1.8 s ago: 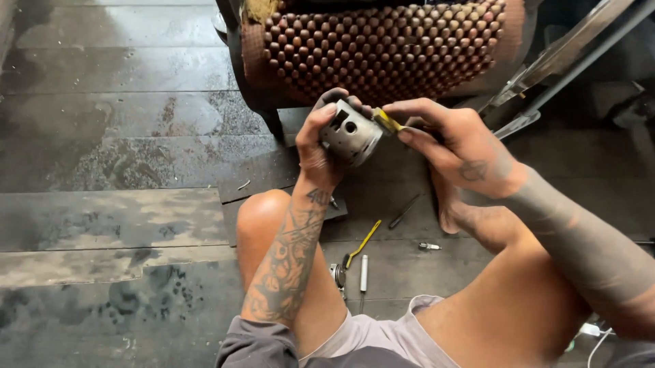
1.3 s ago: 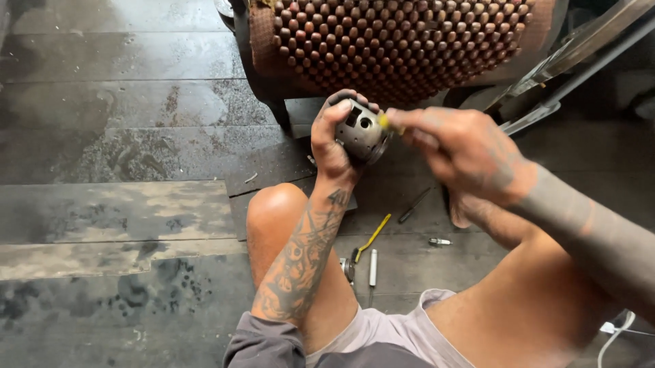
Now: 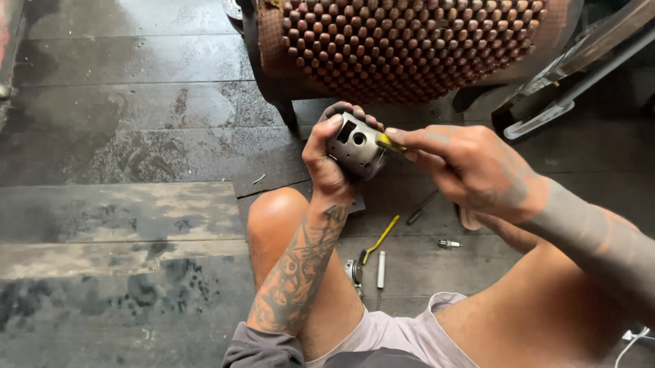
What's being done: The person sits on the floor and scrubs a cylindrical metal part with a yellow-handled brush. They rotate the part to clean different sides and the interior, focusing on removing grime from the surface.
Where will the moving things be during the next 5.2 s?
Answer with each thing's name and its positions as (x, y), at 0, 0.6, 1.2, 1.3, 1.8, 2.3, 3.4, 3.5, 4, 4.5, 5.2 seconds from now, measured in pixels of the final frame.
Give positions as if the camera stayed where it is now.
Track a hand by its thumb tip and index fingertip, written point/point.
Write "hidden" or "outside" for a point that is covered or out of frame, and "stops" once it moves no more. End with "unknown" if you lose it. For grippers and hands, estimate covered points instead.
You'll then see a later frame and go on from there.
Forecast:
yellow-handled wire brush: (430, 155) (435, 162) (444, 154) (442, 156) (451, 160) (456, 154) (449, 153) (445, 160) (443, 162) (447, 151) (446, 161)
left hand: (338, 122)/(349, 110) (337, 125)/(347, 112) (336, 123)/(345, 110) (337, 122)/(345, 109) (335, 124)/(343, 111) (334, 123)/(342, 110) (327, 122)/(336, 111) stops
right hand: (418, 155)/(392, 134) (415, 168)/(390, 147) (427, 155)/(398, 135) (427, 156)/(398, 138) (417, 164)/(390, 145) (421, 160)/(394, 138) (417, 159)/(385, 139) (409, 166)/(380, 145) (408, 167)/(379, 151) (414, 157)/(386, 135) (414, 165)/(381, 145)

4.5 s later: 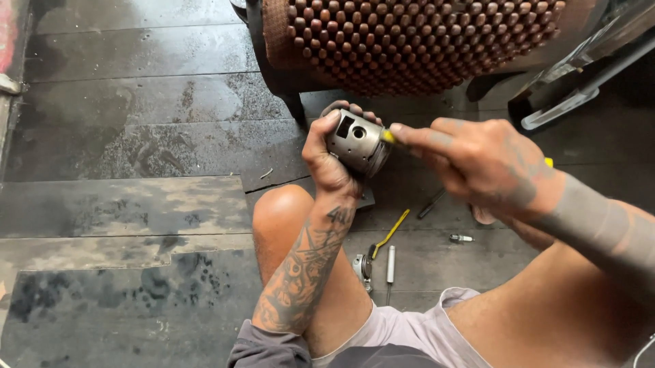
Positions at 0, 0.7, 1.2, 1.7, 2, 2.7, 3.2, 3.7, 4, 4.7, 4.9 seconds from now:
cylindrical metal piston: (359, 141) (357, 143) (360, 141) (356, 139) (354, 140) (354, 146) (355, 152) (366, 160) (367, 162) (371, 164) (371, 166)
yellow-handled wire brush: (463, 148) (462, 158) (462, 162) (462, 156) (466, 151) (466, 159) (471, 124) (459, 187) (481, 179) (485, 176) (481, 165)
left hand: (334, 117)/(344, 107) (335, 119)/(344, 109) (336, 118)/(344, 107) (332, 115)/(343, 106) (329, 119)/(338, 107) (331, 124)/(340, 109) (324, 128)/(342, 111) (337, 140)/(352, 122) (341, 142)/(355, 127) (347, 147)/(361, 130) (345, 149)/(360, 128)
right hand: (427, 154)/(398, 131) (427, 162)/(392, 141) (429, 168)/(393, 146) (430, 160)/(396, 138) (433, 158)/(398, 136) (431, 163)/(395, 139) (473, 135)/(451, 105) (456, 205)/(409, 164) (455, 212)/(405, 179) (461, 216)/(411, 174) (465, 195)/(420, 152)

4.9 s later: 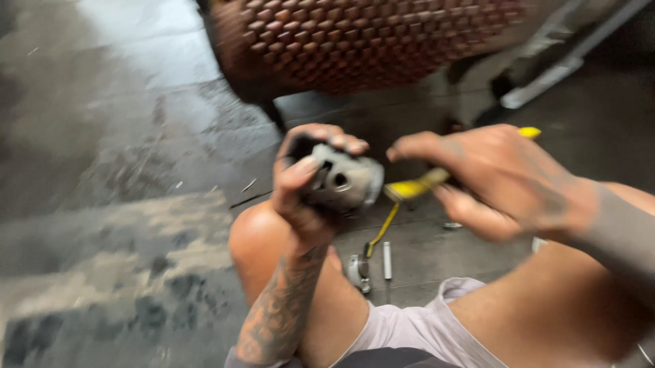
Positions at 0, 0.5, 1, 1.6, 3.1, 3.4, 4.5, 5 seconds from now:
cylindrical metal piston: (344, 181) (333, 176) (327, 177) (350, 168) (346, 185) stops
yellow-handled wire brush: (461, 165) (408, 160) (410, 164) (429, 135) (420, 149) (419, 152) (429, 119) (425, 128)
left hand: (312, 167)/(328, 141) (307, 163)/(326, 142) (302, 164)/(320, 143) (326, 152)/(340, 131) (308, 135)/(343, 140) (312, 134)/(345, 141) stops
right hand: (448, 199)/(395, 157) (372, 193)/(379, 192) (370, 211)/(366, 193) (379, 176)/(396, 169) (373, 192)/(382, 183) (370, 197)/(380, 186) (377, 155)/(382, 155) (376, 166)/(383, 161)

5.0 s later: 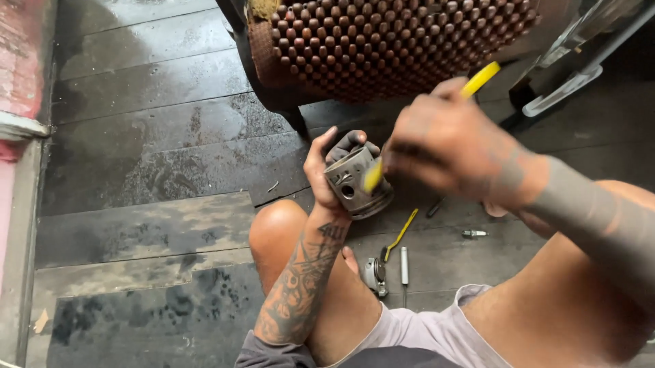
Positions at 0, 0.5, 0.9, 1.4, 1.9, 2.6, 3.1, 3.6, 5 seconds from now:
cylindrical metal piston: (359, 183) (363, 178) (360, 177) (360, 176) (355, 168) (345, 176) (361, 173) (358, 168) (354, 187)
yellow-handled wire brush: (431, 127) (430, 128) (417, 147) (425, 135) (430, 137) (432, 132) (426, 136) (414, 150) (439, 122)
left hand: (331, 131)/(363, 140) (336, 130)/(364, 138) (335, 131)/(363, 139) (333, 132)/(355, 136) (324, 133)/(345, 134) (308, 134)/(337, 133) (329, 135)/(349, 142) (334, 135)/(341, 145) (322, 133)/(351, 144)
right hand: (385, 161)/(391, 157) (385, 160)/(396, 156) (373, 182)/(384, 175) (374, 166)/(389, 169) (378, 168)/(391, 165) (380, 173)/(395, 163) (385, 171)/(397, 167) (370, 194)/(390, 183) (384, 157)/(398, 154)

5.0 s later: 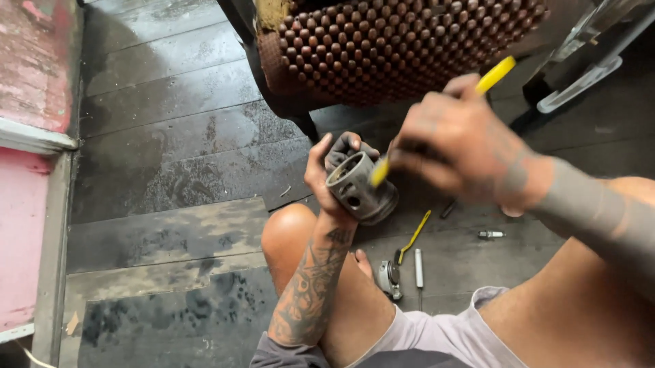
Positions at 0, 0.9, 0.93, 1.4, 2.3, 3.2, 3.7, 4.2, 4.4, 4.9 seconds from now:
cylindrical metal piston: (361, 189) (361, 189) (361, 190) (356, 188) (368, 178) (363, 179) (361, 175) (365, 178) (367, 180) (361, 185)
yellow-handled wire brush: (442, 122) (424, 144) (434, 129) (424, 150) (438, 126) (426, 123) (419, 157) (450, 126) (452, 113) (435, 137)
right hand: (389, 159)/(403, 155) (383, 185)/(395, 173) (383, 180)/(396, 170) (384, 188)/(389, 181) (381, 163)/(403, 155) (379, 160)/(389, 154) (379, 202)/(391, 191) (396, 165)/(409, 158) (396, 156)/(410, 147) (390, 175)/(400, 171)

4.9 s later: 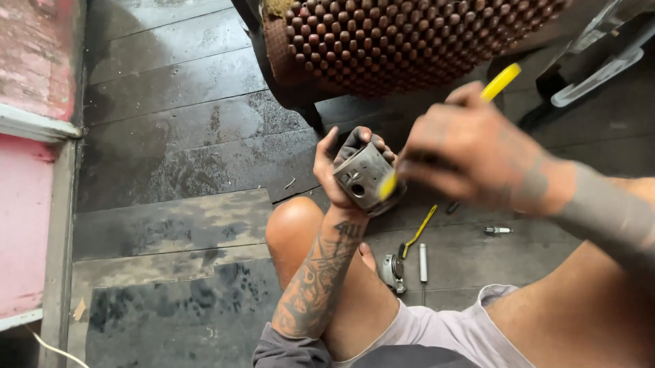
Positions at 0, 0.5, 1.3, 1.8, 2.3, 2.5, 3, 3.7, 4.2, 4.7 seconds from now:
cylindrical metal piston: (368, 180) (374, 177) (382, 166) (374, 155) (367, 155) (373, 156) (373, 152) (355, 158) (371, 158) (375, 162)
yellow-handled wire brush: (448, 132) (441, 139) (456, 132) (460, 139) (450, 156) (445, 158) (453, 138) (453, 140) (467, 134) (466, 137)
left hand: (336, 131)/(364, 143) (359, 127)/(377, 139) (358, 140)/(393, 140) (353, 134)/(376, 140) (348, 127)/(376, 118) (355, 128)/(379, 108) (353, 125)/(382, 109) (331, 133)/(358, 125) (351, 131)/(376, 124) (355, 137)/(361, 132)
right hand: (400, 171)/(410, 166) (394, 181)/(403, 171) (419, 131)/(433, 125) (415, 159)/(419, 151) (400, 170)/(401, 166) (397, 179)/(397, 173) (412, 167)/(422, 158) (404, 154)/(410, 151) (420, 148)/(425, 144) (424, 154)/(420, 150)

